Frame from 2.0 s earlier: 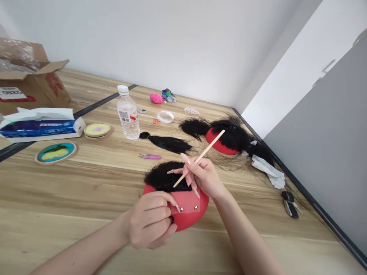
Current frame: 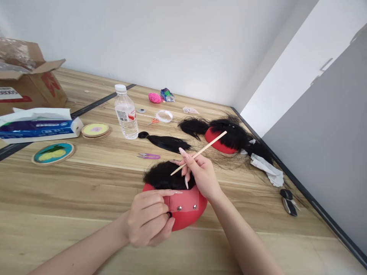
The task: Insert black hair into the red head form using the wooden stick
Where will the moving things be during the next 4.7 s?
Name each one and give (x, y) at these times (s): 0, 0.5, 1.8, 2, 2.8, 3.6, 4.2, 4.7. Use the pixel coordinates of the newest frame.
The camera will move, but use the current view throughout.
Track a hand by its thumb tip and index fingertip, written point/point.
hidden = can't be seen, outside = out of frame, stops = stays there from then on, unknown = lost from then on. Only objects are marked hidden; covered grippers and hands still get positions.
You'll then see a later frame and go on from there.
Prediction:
wooden stick: (199, 154) (201, 153) (216, 158) (212, 174) (188, 188) (185, 187) (190, 181) (187, 181)
thin lock of black hair: (170, 214) (170, 214) (169, 216) (156, 201) (156, 195) (156, 189) (157, 187) (156, 184)
left hand: (169, 214)/(165, 229) (168, 215)/(165, 229) (168, 217)/(162, 229) (158, 200)/(157, 210) unknown
right hand: (183, 152)/(181, 165) (183, 151)/(182, 164) (198, 146)/(193, 154) (191, 154)/(186, 162) (163, 188)/(161, 173) (165, 184)/(164, 165) (173, 170)/(165, 166) (167, 181)/(166, 163)

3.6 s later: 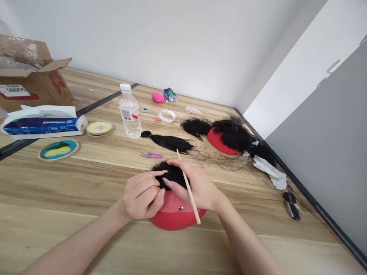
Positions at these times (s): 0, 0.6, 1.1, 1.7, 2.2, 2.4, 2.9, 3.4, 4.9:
wooden stick: (188, 186) (194, 181) (190, 181) (203, 170) (200, 186) (200, 186) (198, 190) (198, 191) (195, 178)
right hand: (168, 183)/(167, 164) (176, 169)/(168, 165) (170, 180)/(169, 163) (191, 158)/(189, 163) (180, 173)/(171, 170) (184, 172)/(173, 169) (191, 175)/(173, 169) (190, 176)/(177, 172) (184, 165)/(180, 171)

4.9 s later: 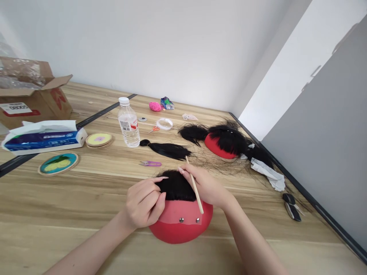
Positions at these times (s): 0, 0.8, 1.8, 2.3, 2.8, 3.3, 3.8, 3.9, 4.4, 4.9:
wooden stick: (194, 184) (179, 193) (179, 194) (199, 178) (202, 227) (209, 200) (210, 202) (210, 202) (203, 217) (200, 202)
thin lock of black hair: (161, 192) hidden (136, 188) (117, 166) (138, 186) (167, 214) (169, 215) (168, 211) hidden hidden
left hand: (161, 192)/(161, 205) (160, 178)/(164, 181) (142, 155)/(134, 172) (110, 147)/(116, 160) (151, 174)/(154, 182) (164, 214)/(165, 224) (167, 216)/(171, 228) (165, 212)/(169, 225) (157, 191)/(161, 204) (156, 190)/(160, 200)
right hand: (182, 172)/(178, 178) (177, 182)/(159, 178) (178, 177)/(165, 179) (191, 164)/(187, 165) (174, 206)/(167, 206) (194, 182)/(188, 177) (199, 183)/(192, 178) (199, 183)/(193, 177) (187, 200)/(181, 192) (184, 195)/(179, 188)

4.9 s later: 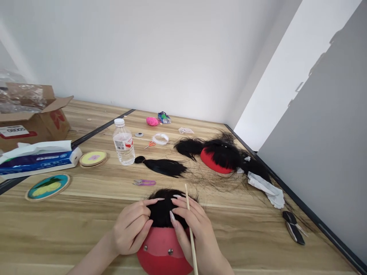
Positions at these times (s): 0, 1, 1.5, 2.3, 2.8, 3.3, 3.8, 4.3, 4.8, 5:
wooden stick: (191, 230) (198, 234) (197, 239) (194, 241) (195, 237) (196, 239) (196, 242) (199, 242) (212, 244) (213, 247)
left hand: (145, 217)/(149, 229) (148, 221)/(152, 234) (148, 222)/(151, 236) (158, 253)/(156, 272) (158, 248)/(155, 267) (156, 249)/(155, 266) (159, 257)/outside (159, 259)/(157, 274) (160, 256)/(155, 272) (159, 252)/(156, 267)
right hand: (175, 222)/(170, 215) (183, 219)/(177, 213) (183, 220)/(176, 213) (180, 230)/(175, 216) (181, 227)/(176, 214) (180, 228)/(177, 214) (181, 221)/(178, 212) (185, 218)/(180, 207) (203, 218)/(191, 202) (207, 226)/(194, 200)

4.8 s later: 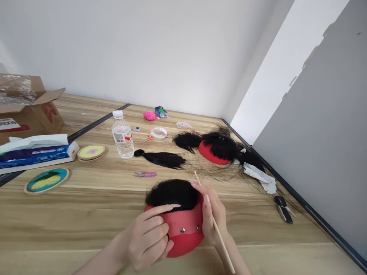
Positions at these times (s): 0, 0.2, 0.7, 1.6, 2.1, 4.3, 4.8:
wooden stick: (213, 222) (214, 223) (213, 229) (215, 234) (215, 237) (204, 254) (205, 254)
left hand: (166, 234)/(162, 248) (165, 231)/(163, 244) (168, 228)/(165, 244) (170, 238)/(165, 254) (163, 215)/(164, 229) (170, 233)/(165, 248) (170, 234)/(165, 249)
right hand: (204, 201)/(192, 187) (209, 206)/(196, 185) (202, 202)/(191, 193) (200, 202)/(189, 196) (203, 206)/(190, 197) (191, 227)/(181, 233) (191, 226)/(181, 232)

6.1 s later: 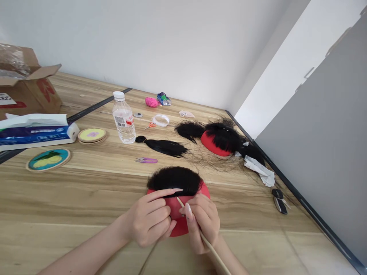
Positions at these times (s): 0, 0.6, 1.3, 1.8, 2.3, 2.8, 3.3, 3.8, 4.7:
wooden stick: (204, 237) (201, 237) (202, 236) (225, 230) (222, 194) (220, 193) (220, 193) (221, 194) (205, 232)
thin lock of black hair: hidden hidden hidden hidden (171, 205) (175, 198) (173, 202) (173, 217) (176, 221)
left hand: (171, 218)/(165, 229) (171, 219)/(168, 229) (171, 218)/(166, 229) (171, 217)/(167, 229) (175, 209)/(167, 211) (169, 199)/(170, 207) (171, 203)/(167, 214) (173, 218)/(166, 229) (175, 220)/(172, 239)
right hand: (190, 211)/(180, 217) (188, 212)/(180, 218) (192, 211)/(180, 216) (200, 201)/(184, 211) (212, 188)/(194, 198) (212, 186)/(194, 198) (210, 186)/(193, 199) (206, 187)/(193, 199) (188, 205)/(190, 221)

